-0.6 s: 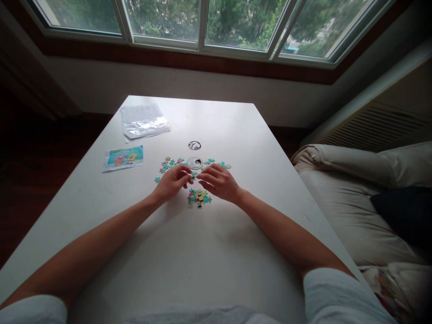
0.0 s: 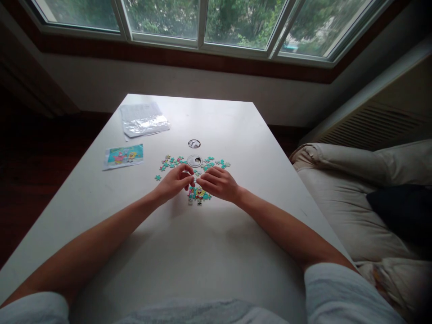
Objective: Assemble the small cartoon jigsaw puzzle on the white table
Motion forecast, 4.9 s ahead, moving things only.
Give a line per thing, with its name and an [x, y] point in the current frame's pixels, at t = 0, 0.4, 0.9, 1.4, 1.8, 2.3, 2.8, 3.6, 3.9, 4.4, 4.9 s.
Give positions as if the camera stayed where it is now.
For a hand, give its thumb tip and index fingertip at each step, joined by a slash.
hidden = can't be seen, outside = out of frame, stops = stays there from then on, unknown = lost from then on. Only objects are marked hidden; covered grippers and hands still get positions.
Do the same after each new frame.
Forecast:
left hand: [198, 177]/[193, 175] [190, 188]/[191, 190] [188, 199]/[193, 201] [186, 204]/[195, 202] [186, 205]/[198, 201] [186, 206]/[196, 203] [188, 209]/[199, 202] [191, 216]/[202, 206] [192, 216]/[202, 207] stops
right hand: [201, 185]/[198, 184] [201, 201]/[201, 202] [198, 203]/[200, 205] [200, 205]/[199, 205] [201, 204]/[199, 204] [221, 176]/[220, 175] [221, 179]/[221, 176] [222, 180]/[220, 179] [223, 174]/[221, 174] [218, 163]/[218, 161] [219, 164]/[219, 163]

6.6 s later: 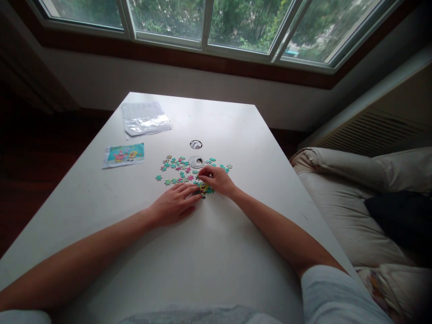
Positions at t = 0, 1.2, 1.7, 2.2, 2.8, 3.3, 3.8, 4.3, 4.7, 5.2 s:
partly assembled cartoon puzzle: [204, 190] [205, 194] [204, 194] [204, 195] [203, 196] stops
small teal jigsaw piece: [198, 177] [197, 183] [196, 185] [194, 186] [194, 186] [194, 186] [194, 186] hidden hidden hidden
small teal jigsaw piece: hidden hidden hidden hidden [219, 173] [218, 177] [211, 179] [199, 184] stops
left hand: [194, 207]/[203, 198] [195, 210]/[204, 203] [195, 211]/[204, 204] [195, 214]/[206, 203] [194, 213]/[205, 203] [194, 212]/[205, 203] [194, 212]/[205, 203] [195, 215]/[206, 206] stops
right hand: [200, 177]/[199, 178] [199, 182]/[199, 183] [197, 183]/[198, 183] [222, 161]/[220, 161] [222, 174]/[219, 175] [221, 181]/[219, 179] [216, 183]/[215, 182] [203, 183]/[200, 183] stops

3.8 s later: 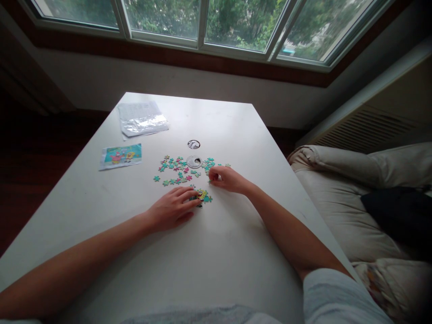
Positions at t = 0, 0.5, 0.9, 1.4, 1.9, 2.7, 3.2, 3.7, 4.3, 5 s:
small teal jigsaw piece: [209, 179] [196, 184] [196, 185] [197, 185] [197, 184] stops
right hand: [214, 182]/[213, 182] [200, 183]/[198, 183] [200, 184]/[198, 185] [200, 183]/[199, 184] [199, 182]/[198, 184] [199, 184]/[200, 184] [201, 182]/[199, 184] [201, 187]/[199, 184] [204, 183]/[201, 181] [201, 176]/[203, 177]

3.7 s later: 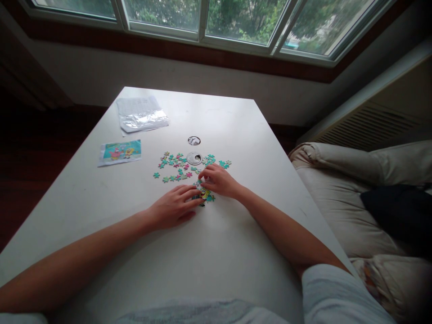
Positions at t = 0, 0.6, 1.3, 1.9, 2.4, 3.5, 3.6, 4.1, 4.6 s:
right hand: [202, 184]/[200, 181] [205, 180]/[202, 178] [201, 173]/[203, 173] [202, 175]/[200, 172] [200, 181]/[200, 180] [196, 185]/[196, 184] [198, 181]/[197, 182] [205, 177]/[202, 172] [203, 179]/[202, 176]

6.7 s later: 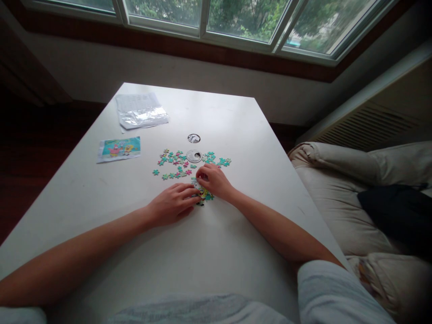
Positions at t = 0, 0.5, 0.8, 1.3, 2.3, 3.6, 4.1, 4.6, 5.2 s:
small teal jigsaw piece: hidden hidden hidden hidden hidden [205, 157] [204, 153] [207, 164] [202, 171]
right hand: [200, 178]/[198, 180] [205, 168]/[204, 170] [223, 156]/[221, 157] [228, 157]/[227, 157] [208, 155]/[206, 152] [204, 157]/[205, 155] [205, 154]/[201, 151] [208, 164]/[210, 162] [205, 173]/[204, 168]

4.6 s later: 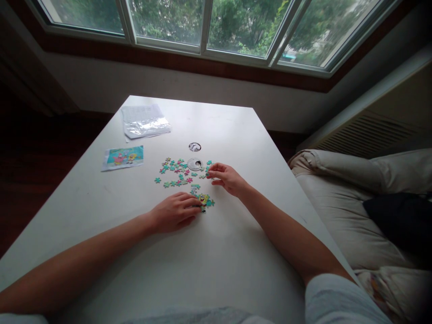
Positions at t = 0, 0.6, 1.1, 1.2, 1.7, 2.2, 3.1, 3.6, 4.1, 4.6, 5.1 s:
small teal jigsaw piece: [207, 173] [203, 180] [199, 184] [198, 186] stops
right hand: [208, 173]/[211, 171] [205, 181]/[204, 177] [202, 186]/[197, 184] [201, 186]/[197, 186] [199, 189]/[196, 188] [199, 188]/[197, 189] [197, 191]/[198, 191] [196, 189]/[202, 187] [197, 186]/[200, 186] [200, 184]/[202, 186] [210, 175]/[210, 177]

